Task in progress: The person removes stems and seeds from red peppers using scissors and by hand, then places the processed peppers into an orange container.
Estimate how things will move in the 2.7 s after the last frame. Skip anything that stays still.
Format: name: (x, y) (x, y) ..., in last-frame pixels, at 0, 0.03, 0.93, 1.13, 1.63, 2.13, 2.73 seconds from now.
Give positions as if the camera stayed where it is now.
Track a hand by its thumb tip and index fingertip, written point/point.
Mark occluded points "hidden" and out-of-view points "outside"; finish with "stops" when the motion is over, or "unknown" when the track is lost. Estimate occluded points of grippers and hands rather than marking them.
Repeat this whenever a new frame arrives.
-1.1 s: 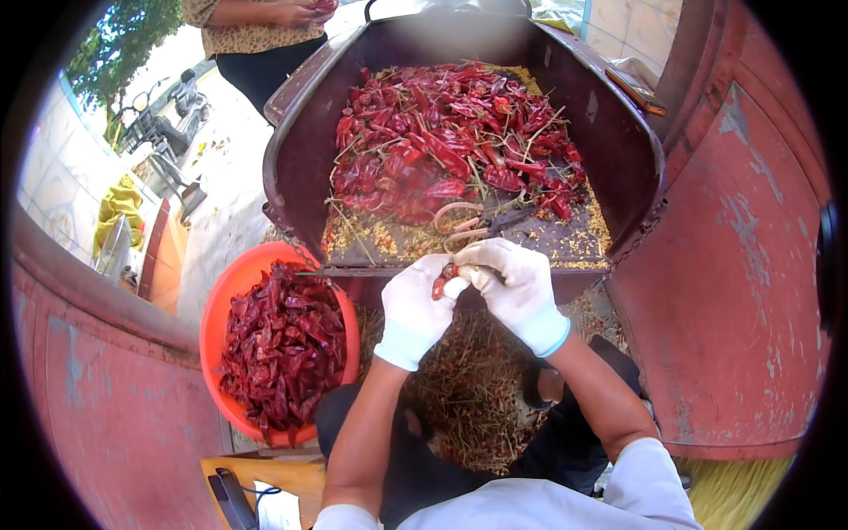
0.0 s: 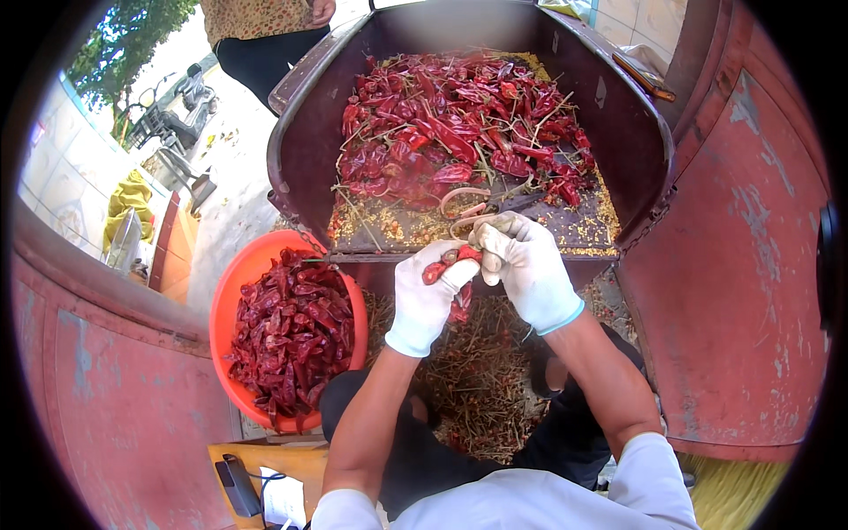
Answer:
small dried red pepper: (433, 272) (433, 271) (417, 265) (433, 265) (431, 269) (381, 274) hidden
long dried red pepper: (465, 269) (465, 269) (449, 249) (462, 241) (474, 273) (484, 248) (534, 228)
left hand: (475, 263)/(471, 253) (476, 264)/(472, 254) (456, 250)/(447, 226) (471, 252)/(454, 221) (462, 248)/(457, 221) (404, 250)/(392, 234) (440, 236)/(436, 215)
right hand: (483, 231)/(480, 233) (483, 233)/(480, 234) (485, 245)/(467, 230) (474, 254)/(462, 236) (476, 255)/(464, 249) (480, 231)/(479, 223) (542, 209)/(532, 204)

